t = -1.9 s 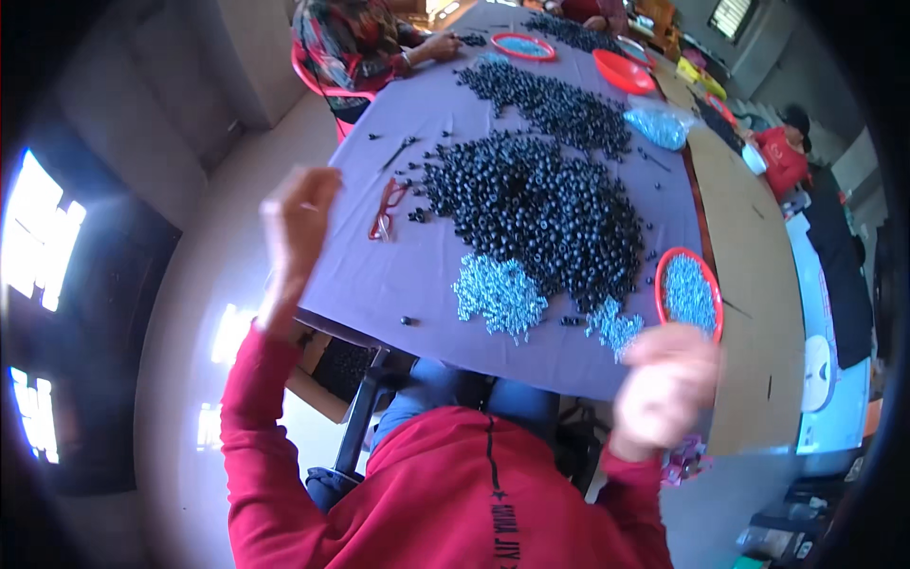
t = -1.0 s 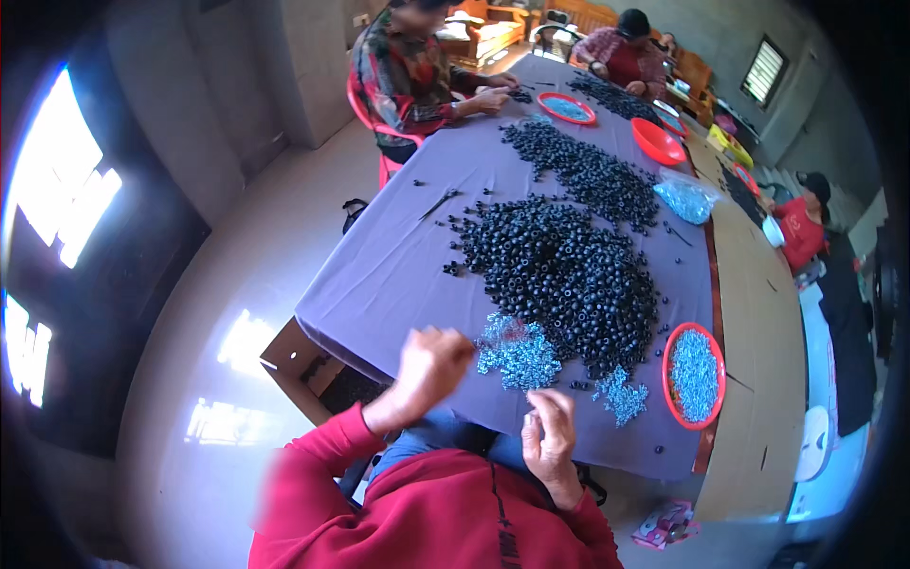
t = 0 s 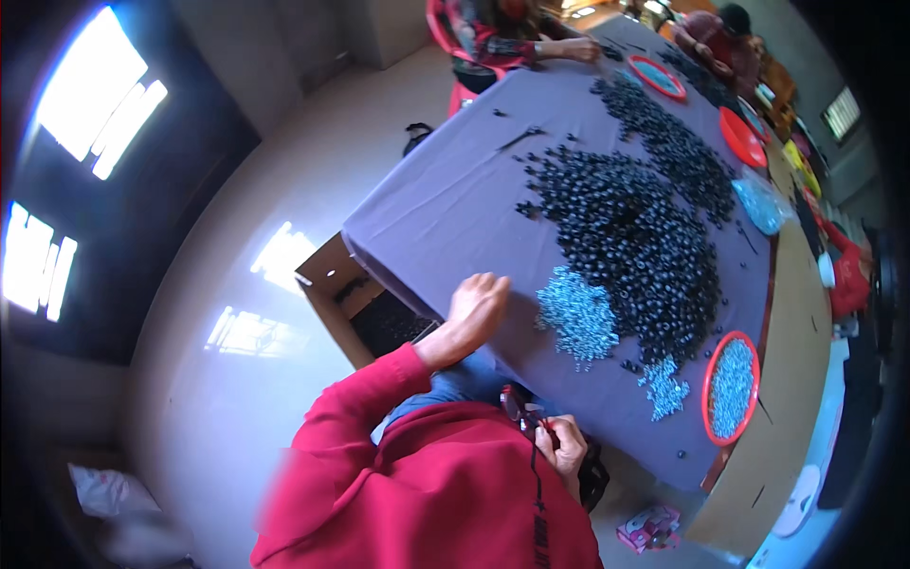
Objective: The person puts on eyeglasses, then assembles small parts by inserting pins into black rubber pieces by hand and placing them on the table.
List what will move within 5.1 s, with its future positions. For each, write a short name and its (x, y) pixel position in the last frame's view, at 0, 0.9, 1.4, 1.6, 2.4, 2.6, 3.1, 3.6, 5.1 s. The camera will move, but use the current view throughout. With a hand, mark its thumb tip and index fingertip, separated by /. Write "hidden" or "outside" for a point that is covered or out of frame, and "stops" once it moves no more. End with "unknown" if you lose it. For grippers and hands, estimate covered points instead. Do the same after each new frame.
red-framed eyeglasses: (523, 413) (516, 408) (623, 469) (633, 483) (636, 516) (679, 517) (597, 395) (571, 376) (659, 407)
open cardboard box: (358, 303) (358, 303) (358, 303) (358, 303) (358, 303) (358, 303) (369, 304) (376, 316) (377, 320)
left hand: (503, 301)/(498, 294) (416, 349)/(419, 340) (399, 329)/(410, 342) (396, 318)/(408, 346) (414, 334)/(406, 325) (398, 345)/(391, 319) (436, 343)/(442, 339) (403, 368)/(407, 362) (569, 379)/(587, 366)
right hand: (541, 427)/(546, 424) (533, 428)/(537, 430) (600, 482)/(596, 482) (601, 499)/(593, 497) (634, 522)/(624, 517) (657, 512)/(662, 497) (595, 419)/(587, 416) (574, 406)/(577, 403) (628, 399)/(629, 404)

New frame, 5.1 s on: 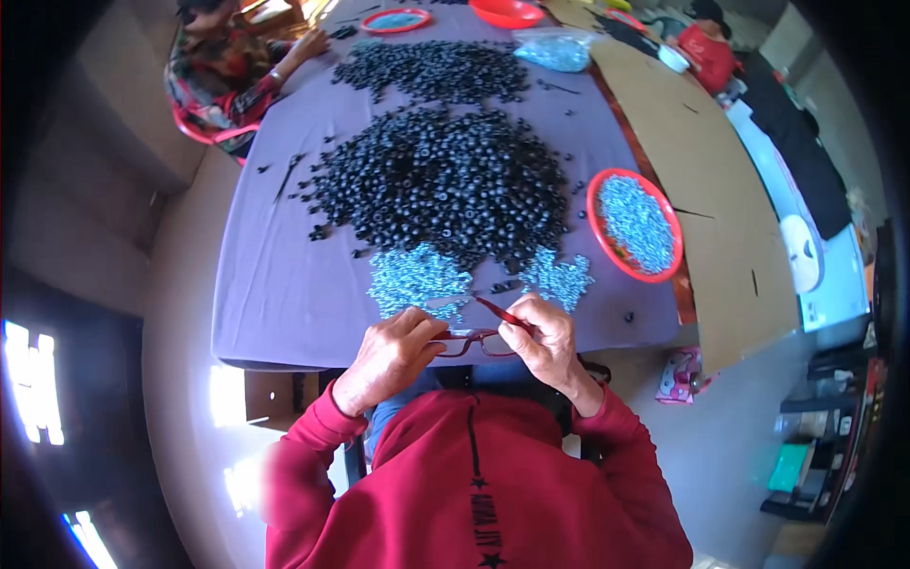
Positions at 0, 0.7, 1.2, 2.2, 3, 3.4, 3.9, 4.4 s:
red-framed eyeglasses: (476, 340) (483, 327) (532, 552) hidden hidden hidden hidden hidden
black rubber piece: (628, 316) (628, 316) (628, 316) (628, 316) (628, 316) (628, 316) (615, 315) (596, 313)
left hand: (438, 348)/(443, 326) (419, 294)/(414, 288) outside unknown
right hand: (504, 326)/(513, 327) (537, 320)/(537, 302) (617, 542)/(654, 534) outside unknown

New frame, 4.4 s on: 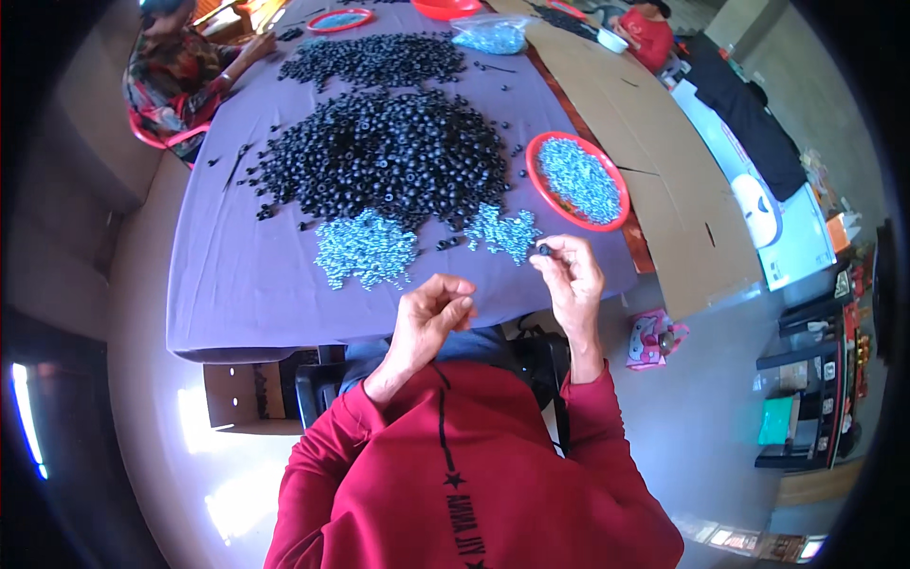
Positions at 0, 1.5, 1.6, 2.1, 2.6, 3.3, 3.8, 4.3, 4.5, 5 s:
black rubber piece: (545, 250) (459, 280) (454, 282) (417, 289) (473, 319) (455, 311) (440, 294) (412, 276) (416, 275) (427, 293)
left hand: (468, 300)/(471, 291) (461, 286)/(460, 280) (456, 288)/(455, 284) (418, 292)/(419, 290) (472, 321)/(473, 315) (456, 316)/(456, 310) (437, 297)/(444, 290) (408, 282)/(418, 269) (412, 281)/(419, 270) (429, 300)/(431, 291)
right hand: (545, 258)/(550, 245) (471, 281)/(475, 278) (466, 284)/(469, 283) (475, 287)/(476, 282) (503, 241)/(500, 232) (483, 241)/(486, 239) (470, 232)/(479, 225) (469, 226)/(468, 222) (446, 259)/(446, 253) (441, 293)/(444, 290)

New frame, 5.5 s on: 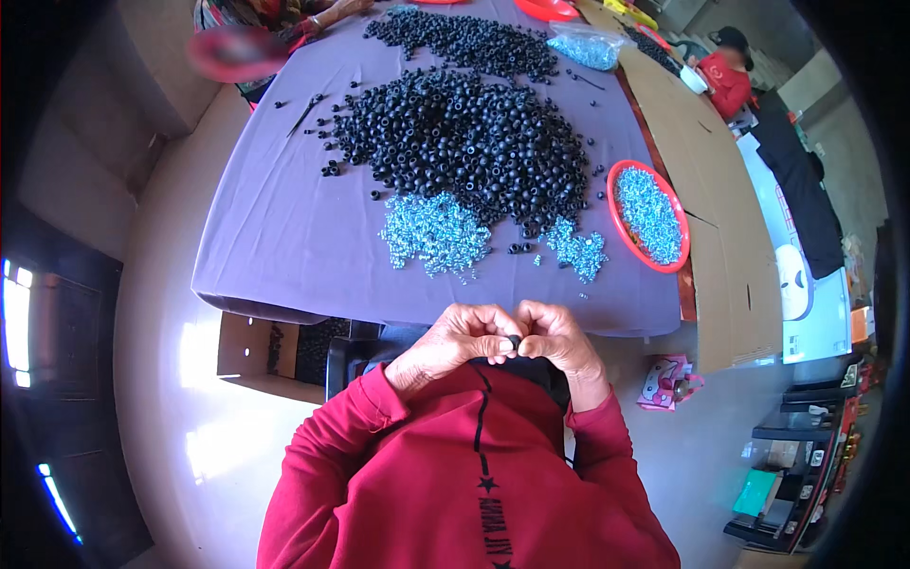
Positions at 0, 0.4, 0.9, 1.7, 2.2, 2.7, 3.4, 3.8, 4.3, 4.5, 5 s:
black rubber piece: (513, 343) (496, 314) (475, 292) (491, 289) (490, 294) (489, 293) (458, 284) (442, 279) (373, 244) (349, 232) (299, 206)
small black plug: hidden hidden hidden (516, 286) (501, 292) (496, 293) hidden hidden hidden hidden hidden
left hand: (513, 343)/(518, 342) (492, 313)/(499, 314) (472, 293)/(482, 292) (490, 295)/(493, 288) (489, 298)/(492, 289) (485, 292)/(490, 289) (482, 311)/(487, 309) (441, 278)/(442, 276) (298, 206)/(292, 200) (337, 196)/(331, 187) (375, 214)/(369, 212)
right hand: (521, 346)/(526, 337) (521, 227)/(526, 225) (521, 212)/(523, 215) (521, 288)/(523, 279) (508, 294)/(511, 287) (494, 308)/(499, 284) (488, 313)/(492, 313) (478, 313)/(507, 275) (498, 315)/(504, 297) (502, 316)/(506, 302) (551, 285)/(554, 280)

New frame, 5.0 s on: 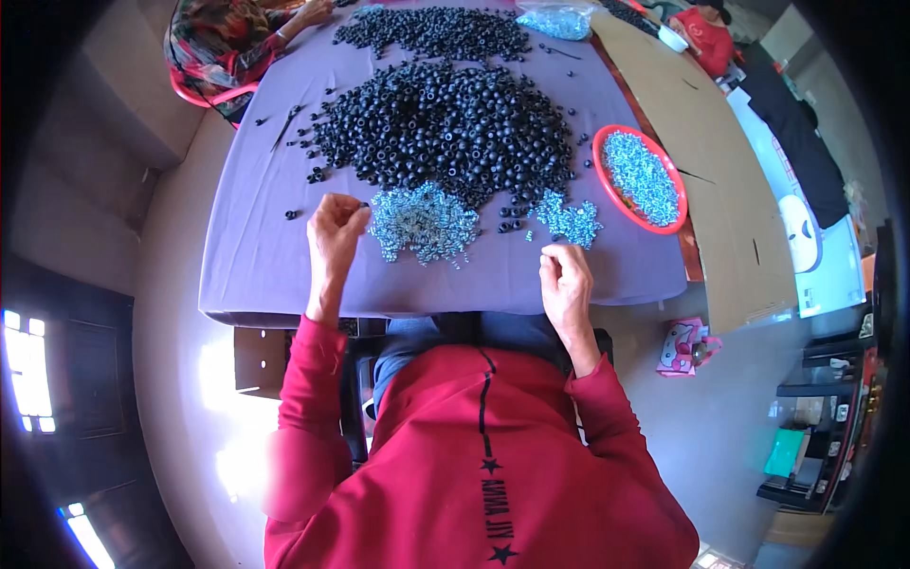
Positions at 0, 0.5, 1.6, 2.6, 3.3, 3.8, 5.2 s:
black rubber piece: (367, 208) (519, 337) (497, 308) (503, 316) (493, 282) (491, 283) (377, 252)
left hand: (365, 210)/(360, 209) (515, 344)/(518, 336) (494, 309)/(501, 301) (498, 320)/(508, 311) (492, 285)/(495, 276) (492, 291)/(493, 279) (379, 257)/(377, 251)
right hand: (548, 259)/(550, 253) (607, 259)/(606, 254) (510, 309)/(514, 306) (529, 209)/(532, 207) (522, 273)/(522, 264) (506, 283)/(506, 273) (509, 274)/(520, 255)

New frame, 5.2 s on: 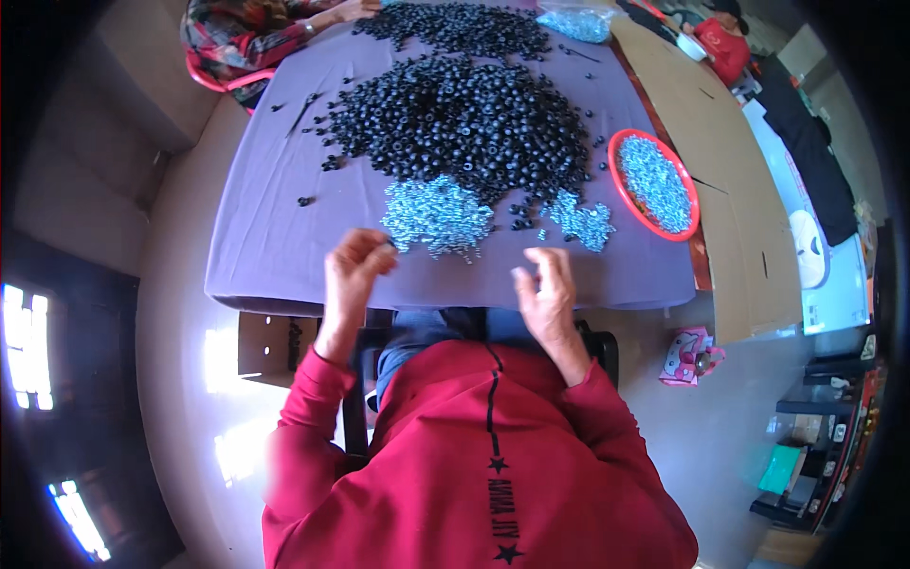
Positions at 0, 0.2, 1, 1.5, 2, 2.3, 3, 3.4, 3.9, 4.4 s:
black rubber piece: (390, 243) (297, 202) stops
black rubber piece: hidden hidden hidden (510, 274) (505, 292) (476, 274) (479, 287) (473, 279) (484, 290) (493, 303)
left hand: (390, 248)/(389, 242) (296, 206)/(293, 203) (332, 212)/(325, 203) (502, 279)/(504, 269) (503, 298)/(501, 290) (475, 277)/(477, 278) (476, 287)/(480, 282) (466, 282)/(474, 274) (483, 295)/(487, 284) (490, 306)/(495, 299)
right hand: (521, 273)/(532, 254) (552, 247)/(553, 230) (525, 227)/(526, 222) (516, 279)/(518, 272) (513, 294)/(520, 297) (529, 272)/(535, 270) (489, 254)/(496, 251) (500, 262)/(504, 261) (495, 290)/(499, 286) (500, 303)/(519, 304)

